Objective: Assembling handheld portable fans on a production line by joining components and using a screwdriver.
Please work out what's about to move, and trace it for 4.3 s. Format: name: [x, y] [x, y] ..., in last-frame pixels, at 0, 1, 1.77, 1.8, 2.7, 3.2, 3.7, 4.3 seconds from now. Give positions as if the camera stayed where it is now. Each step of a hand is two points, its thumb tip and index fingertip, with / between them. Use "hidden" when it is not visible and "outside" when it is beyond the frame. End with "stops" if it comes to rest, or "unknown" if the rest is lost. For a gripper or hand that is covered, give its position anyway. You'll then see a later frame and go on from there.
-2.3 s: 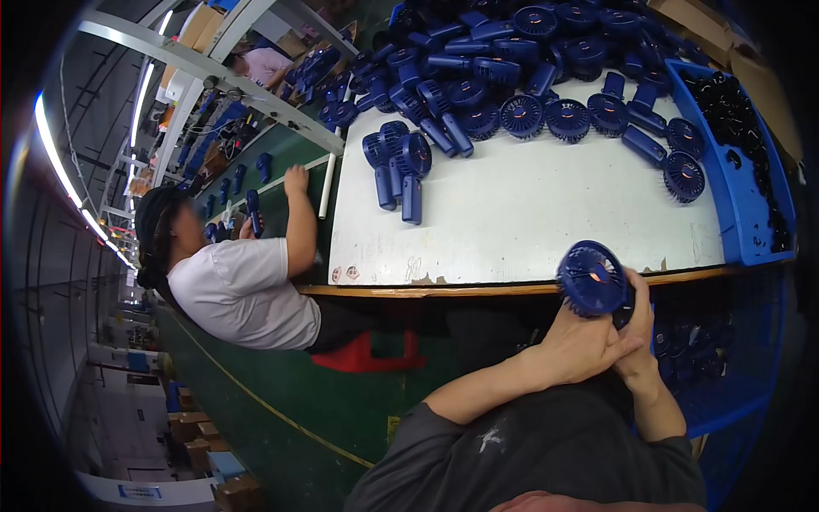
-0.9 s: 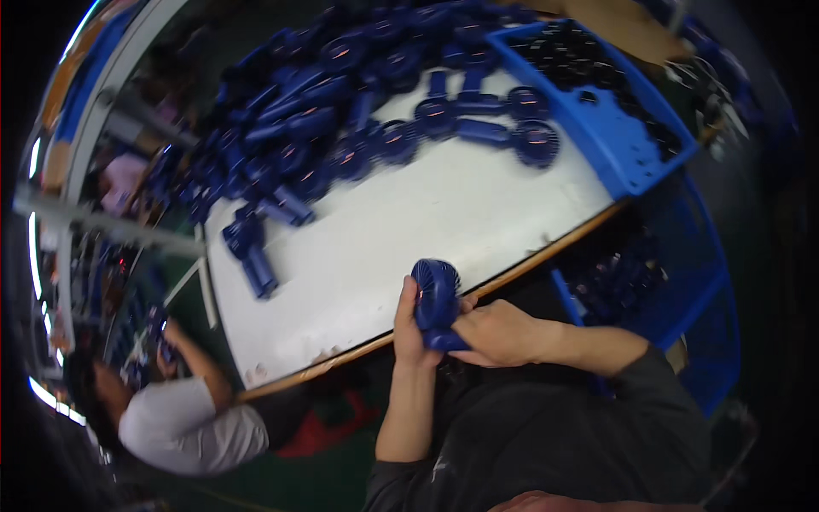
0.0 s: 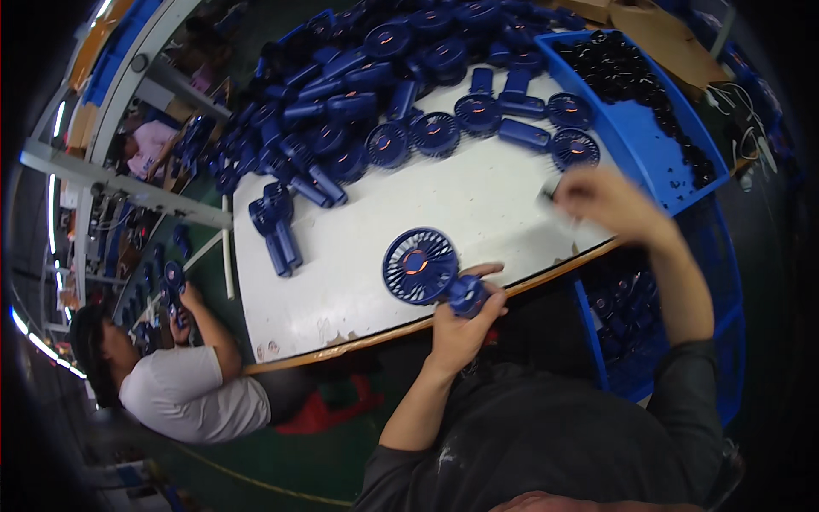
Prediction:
blue handheld fan: [434, 274] [446, 277] [640, 296] [638, 294] hidden hidden hidden hidden
blue handheld fan: [269, 230] [269, 230] [262, 228] [257, 231] [465, 282] [417, 289] [424, 277] [448, 305]
left hand: [500, 296]/[492, 275] [464, 292]/[484, 271] [268, 227]/[253, 231] [269, 232]/[254, 234] [476, 329]/[500, 283] [460, 329]/[456, 310] [475, 305]/[471, 280] [476, 344]/[492, 323]
right hand: [567, 199]/[570, 201] [474, 328]/[469, 281] [635, 313]/[645, 303] [633, 310]/[641, 299] [544, 261]/[539, 243] [615, 115]/[608, 105] [595, 129]/[585, 118] [470, 320]/[448, 307]

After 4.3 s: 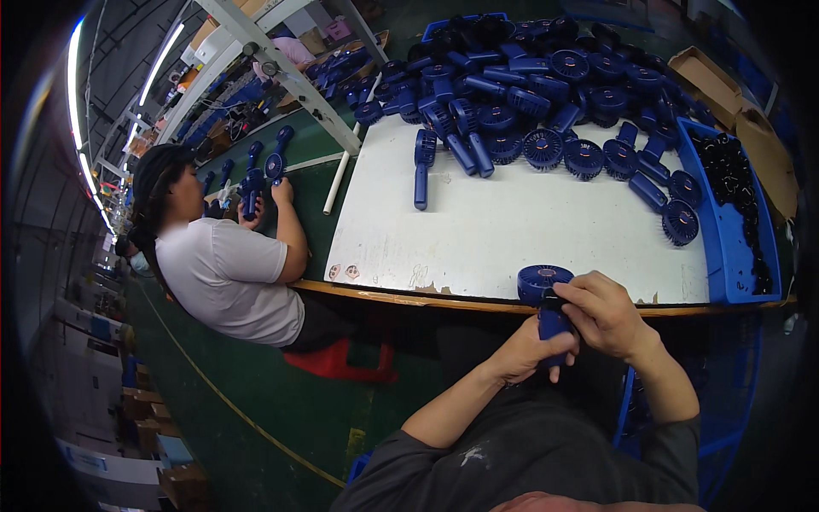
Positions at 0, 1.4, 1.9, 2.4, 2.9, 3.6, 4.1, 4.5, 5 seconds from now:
blue handheld fan: [424, 166] [502, 246] [563, 302] [555, 269] [536, 266] [542, 276] [553, 285] [561, 278] [630, 281]
left hand: [565, 334]/[577, 327] [518, 257]/[506, 243] [559, 267]/[582, 279] [574, 328]/[580, 309] [575, 310]/[577, 290] [577, 309]/[577, 290] [554, 285]/[582, 297] [566, 290]/[583, 299] [604, 325]/[582, 274]
right hand: [569, 311]/[562, 290] [598, 354]/[605, 327] [550, 353]/[563, 331] [727, 210]/[727, 197] [715, 197]/[714, 176] [591, 316]/[587, 296] [567, 314]/[565, 279] [565, 328]/[585, 277] [602, 315]/[600, 293]

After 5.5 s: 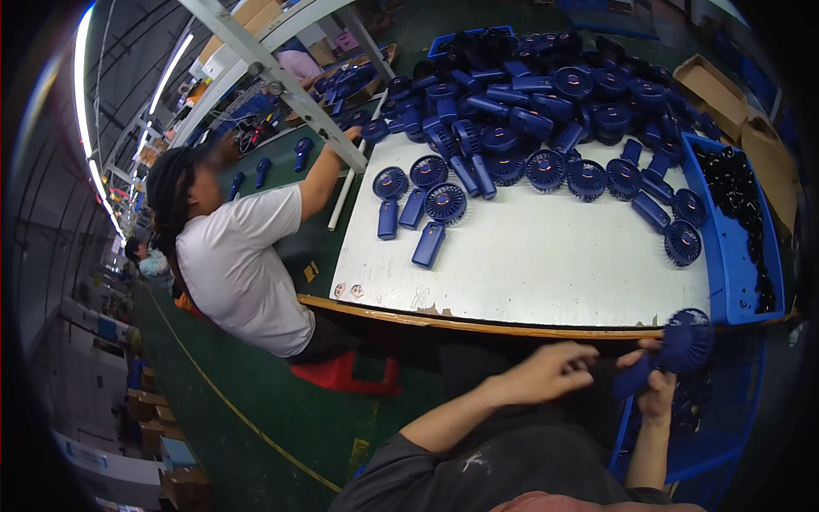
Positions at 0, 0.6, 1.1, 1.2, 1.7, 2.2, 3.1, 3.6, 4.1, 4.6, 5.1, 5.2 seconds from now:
blue handheld fan: [672, 351] [671, 390] hidden hidden hidden hidden hidden hidden hidden hidden hidden hidden
blue handheld fan: [439, 220] [436, 215] [495, 284] [550, 328] [588, 316] [543, 307] [555, 300] [563, 321] [604, 316] [669, 388] hidden hidden
blue handheld fan: [422, 187] [422, 187] [422, 187] [422, 187] [422, 187] [422, 187] [422, 187] [422, 187] [422, 187] [422, 181] [545, 329] [564, 338]
small black plastic clip: hidden hidden hidden hidden hidden hidden [629, 309] [564, 320] hidden hidden hidden hidden
left hand: [582, 372]/[587, 349] [440, 236]/[416, 218] [513, 299]/[504, 282] [547, 324]/[542, 299] [579, 364]/[600, 333] [550, 361]/[554, 343] [586, 328]/[588, 310] [569, 344]/[584, 342] [602, 349]/[589, 295] [428, 205]/[406, 184] [555, 341]/[537, 304] [558, 339]/[537, 297]
right hand: [655, 373]/[645, 340] [658, 404]/[673, 399] [621, 373]/[627, 356] [579, 379]/[586, 352] [623, 342]/[623, 331] [749, 248]/[748, 244] [633, 319]/[636, 284] [579, 333]/[575, 309] [571, 362]/[588, 323] [658, 403]/[672, 399] [568, 378]/[576, 353] [545, 379]/[555, 351]

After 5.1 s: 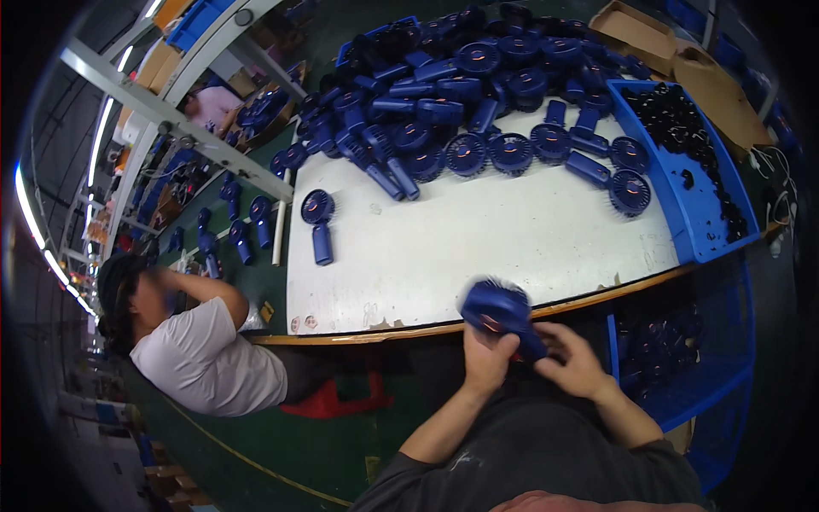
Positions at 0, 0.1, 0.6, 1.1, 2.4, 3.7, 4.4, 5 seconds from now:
blue handheld fan: [502, 316] [524, 320] [539, 288] [483, 284] [579, 288] hidden hidden hidden
blue handheld fan: [320, 223] [320, 223] [320, 223] [320, 223] [320, 223] [505, 284] [464, 287] [491, 275]
left hand: [512, 327]/[487, 293] [514, 326]/[485, 286] [544, 318]/[571, 290] [530, 322]/[529, 303] [545, 292]/[499, 232] [525, 308]/[556, 282] [515, 324]/[511, 307] [537, 298]/[531, 275]
right hand: [540, 358]/[542, 330] [516, 364]/[520, 334] [566, 320]/[570, 300] [678, 178]/[674, 169] [560, 340]/[565, 301] [548, 320]/[555, 302] [669, 151]/[665, 145] [549, 302]/[544, 271]

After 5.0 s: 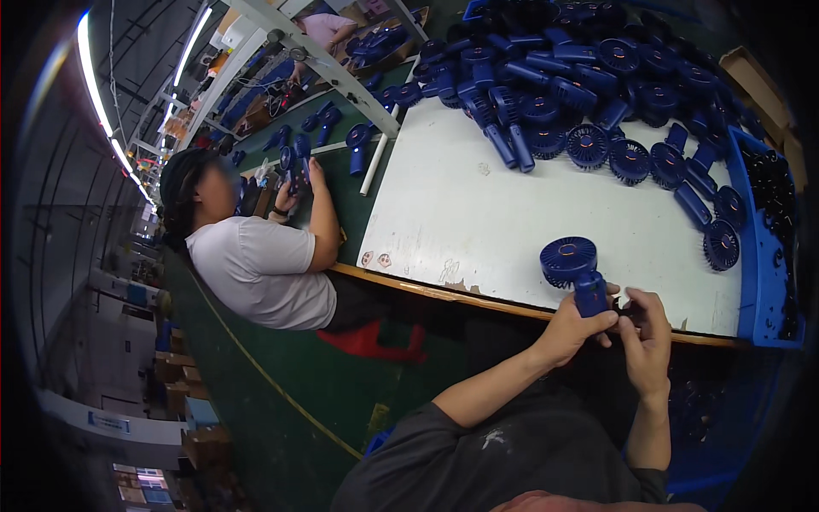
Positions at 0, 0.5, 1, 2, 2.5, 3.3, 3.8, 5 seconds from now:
blue handheld fan: [577, 274] [585, 294] [632, 300] [693, 404] hidden hidden hidden hidden
blue handheld fan: [490, 125] [490, 125] [490, 125] [490, 125] [481, 130] [622, 306] [596, 280] [606, 294]
small black plastic clip: [623, 305] [595, 301] hidden hidden hidden hidden hidden hidden
left hand: [615, 313]/[615, 289] [600, 317]/[615, 322] [628, 329]/[619, 274] [467, 160]/[452, 158] [506, 152]/[492, 152] [599, 288]/[635, 296] [591, 337]/[606, 316] [583, 294]/[617, 302]
right hand: [624, 322]/[631, 290] [608, 315]/[605, 289] [597, 340]/[620, 303] [678, 417]/[692, 416] [655, 380]/[659, 369] [597, 362]/[607, 334] [779, 272]/[776, 266] [598, 338]/[604, 298]

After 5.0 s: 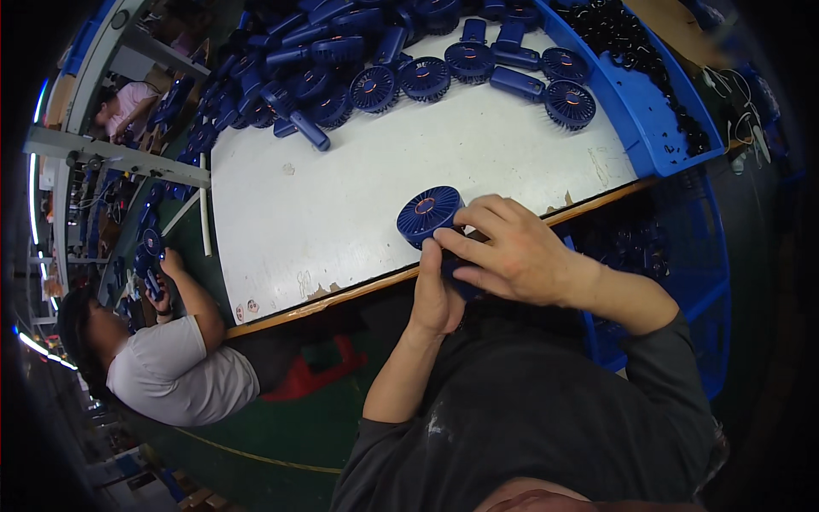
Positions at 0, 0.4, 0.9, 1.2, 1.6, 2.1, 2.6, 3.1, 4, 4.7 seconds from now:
blue handheld fan: [436, 228] [567, 220] [626, 254] hidden hidden hidden hidden hidden hidden hidden
blue handheld fan: [293, 114] [293, 114] [288, 122] [460, 223] [461, 215] [439, 224] [430, 210] [443, 237] [621, 248] hidden
blue handheld fan: hidden hidden hidden hidden hidden [309, 166] [309, 166] [309, 166] [316, 160] [453, 242]
small black plastic clip: hidden hidden hidden hidden hidden hidden [494, 221] [440, 232] hidden hidden
left hand: [423, 238]/[473, 221] [488, 203]/[407, 136] [309, 132]/[302, 135] [481, 253]/[448, 218] [444, 223]/[500, 205] [490, 277]/[492, 250] [486, 229]/[477, 204] [465, 258]/[487, 245] [325, 183]/[295, 165] [430, 226]/[422, 207]
right hand: [468, 269]/[445, 230] [534, 270]/[536, 235] [613, 270]/[624, 262] [497, 287]/[491, 248] [483, 277]/[492, 247] [627, 81]/[624, 72] [521, 218]/[504, 195] [470, 241]/[446, 217] [614, 262]/[628, 255] [458, 294]/[461, 257]

